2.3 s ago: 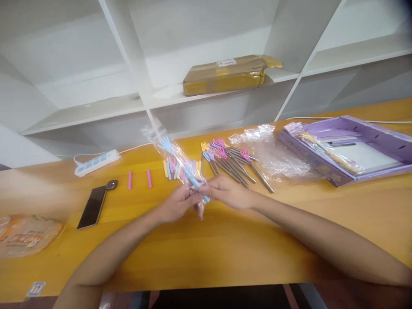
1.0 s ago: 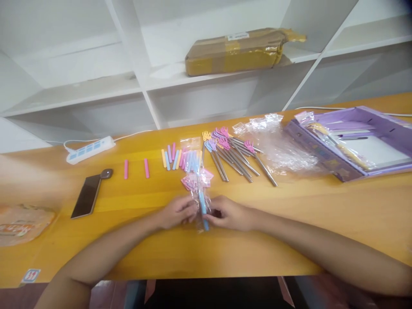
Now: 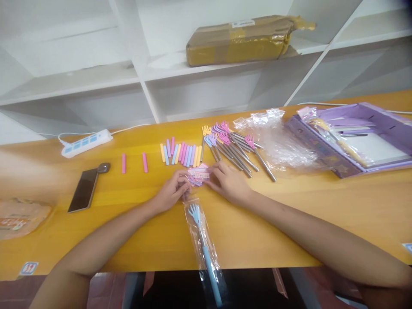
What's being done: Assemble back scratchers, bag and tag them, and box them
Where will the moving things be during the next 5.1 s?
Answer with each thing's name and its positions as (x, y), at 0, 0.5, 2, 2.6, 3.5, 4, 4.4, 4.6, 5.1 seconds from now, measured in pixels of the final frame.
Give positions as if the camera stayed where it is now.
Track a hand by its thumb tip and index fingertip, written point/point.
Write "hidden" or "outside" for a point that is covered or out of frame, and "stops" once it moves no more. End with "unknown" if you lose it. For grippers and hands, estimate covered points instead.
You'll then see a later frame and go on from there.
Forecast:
pink label card: (198, 174) (201, 176) (198, 190) (200, 186) (198, 192) (198, 193) (198, 194) (199, 194) (199, 198)
left hand: (191, 184)/(190, 177) (191, 186)/(192, 190) (189, 187)/(200, 185) (185, 183)/(194, 184) (186, 186)/(196, 184) (186, 187)/(197, 184) (187, 187)/(197, 185) (187, 188)/(197, 185) (197, 200)/(204, 194)
right hand: (206, 181)/(209, 172) (209, 178)/(211, 175) (208, 190)/(203, 188) (210, 186)/(206, 184) (210, 194)/(201, 191) (210, 196)/(197, 191) (209, 194)/(199, 186) (208, 189)/(205, 175) (207, 198)/(205, 196)

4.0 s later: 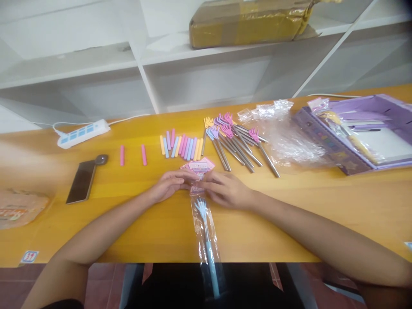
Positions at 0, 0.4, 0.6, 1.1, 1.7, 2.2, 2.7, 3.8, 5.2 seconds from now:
left hand: (185, 181)/(197, 178) (186, 181)/(196, 179) (186, 182)/(197, 180) (197, 195)/(204, 188) (198, 196)/(201, 195) (199, 196)/(196, 198) (199, 195)/(200, 194) (191, 193)/(193, 189) (189, 188)/(195, 198)
right hand: (209, 190)/(197, 185) (209, 188)/(199, 180) (207, 183)/(205, 169) (206, 193)/(205, 191) (205, 198)/(203, 196) (204, 200)/(198, 196) (202, 196)/(212, 194) (199, 252)/(207, 244) unknown

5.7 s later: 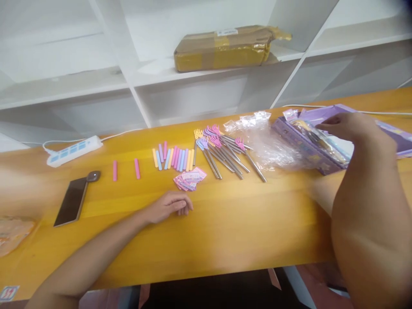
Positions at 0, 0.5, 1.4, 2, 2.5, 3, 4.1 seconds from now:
telescopic metal scratcher with pink claw: hidden hidden (229, 146) (236, 126) (227, 166) (231, 182) (227, 188)
pink handle grip: (115, 171) (115, 171) (115, 171) (122, 164) (127, 159) (188, 200) (184, 195)
left hand: (188, 202)/(191, 211) (188, 205)/(190, 212) (176, 195)/(180, 203) (121, 167)/(117, 159) (132, 160)/(131, 151) (187, 200)/(190, 200) (186, 196)/(192, 192)
right hand: (310, 130)/(319, 129) (234, 139)/(241, 145) (229, 150)/(234, 152) (239, 133)/(241, 135) (219, 161)/(219, 170) (222, 176)/(218, 183) (214, 188)/(214, 190)

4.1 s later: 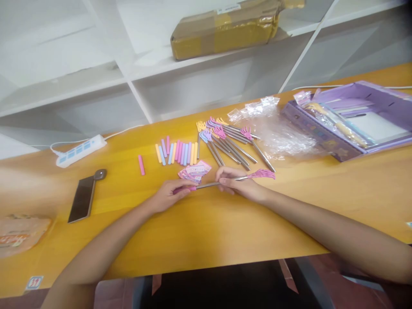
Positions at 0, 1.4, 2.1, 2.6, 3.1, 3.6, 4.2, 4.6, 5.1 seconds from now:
telescopic metal scratcher with pink claw: (233, 180) (223, 170) (224, 172) (223, 172) (222, 173) (218, 167) (215, 180) (212, 195) (211, 199)
pink handle grip: (188, 189) (186, 182) (186, 184) (185, 184) (185, 184) (185, 181) (183, 187) (187, 200) (189, 202)
left hand: (190, 191)/(196, 186) (185, 182)/(191, 181) (187, 185)/(193, 181) (188, 185)/(192, 182) (187, 185)/(191, 184) (186, 182)/(189, 180) (189, 188)/(191, 186) (197, 200)/(199, 198) (200, 202)/(202, 200)
right hand: (219, 181)/(219, 182) (234, 157)/(233, 165) (234, 162)/(226, 171) (233, 162)/(226, 173) (230, 162)/(225, 173) (244, 150)/(233, 150) (231, 166)/(230, 177) (225, 181)/(227, 194) (220, 185)/(224, 198)

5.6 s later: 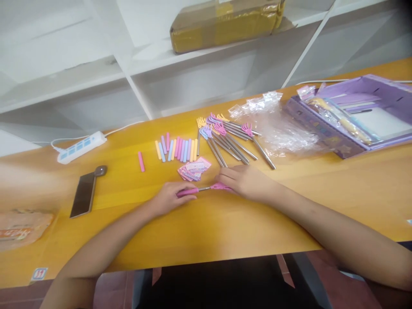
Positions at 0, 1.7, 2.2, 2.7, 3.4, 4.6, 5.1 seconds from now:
telescopic metal scratcher with pink claw: (207, 188) (240, 81) (251, 78) (236, 89) (197, 137) (194, 143) (206, 99)
pink handle grip: (187, 192) (79, 128) (78, 130) (109, 132) (170, 147) (174, 149) (104, 134)
left hand: (194, 196)/(196, 191) (92, 126)/(68, 142) (86, 131)/(75, 136) (110, 134)/(106, 134) (164, 150)/(165, 154) (169, 150)/(163, 149) (106, 132)/(104, 144)

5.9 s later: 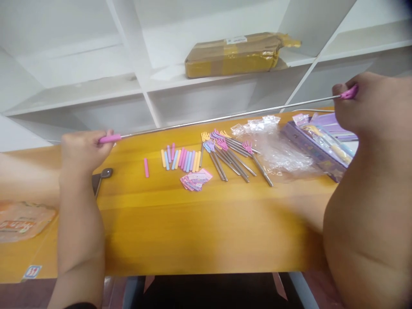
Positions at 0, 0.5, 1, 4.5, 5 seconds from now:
telescopic metal scratcher with pink claw: (233, 116) (232, 118) (205, 161) (256, 91) (247, 106)
pink handle grip: (110, 138) (114, 139) (190, 166) (83, 138) (96, 139)
left hand: (112, 133)/(97, 150) (115, 134)/(101, 150) (189, 165)/(183, 172) (91, 143)/(74, 154) (102, 144)/(83, 154)
right hand: (335, 95)/(347, 93) (321, 98)/(334, 102) (222, 148)/(225, 153) unknown

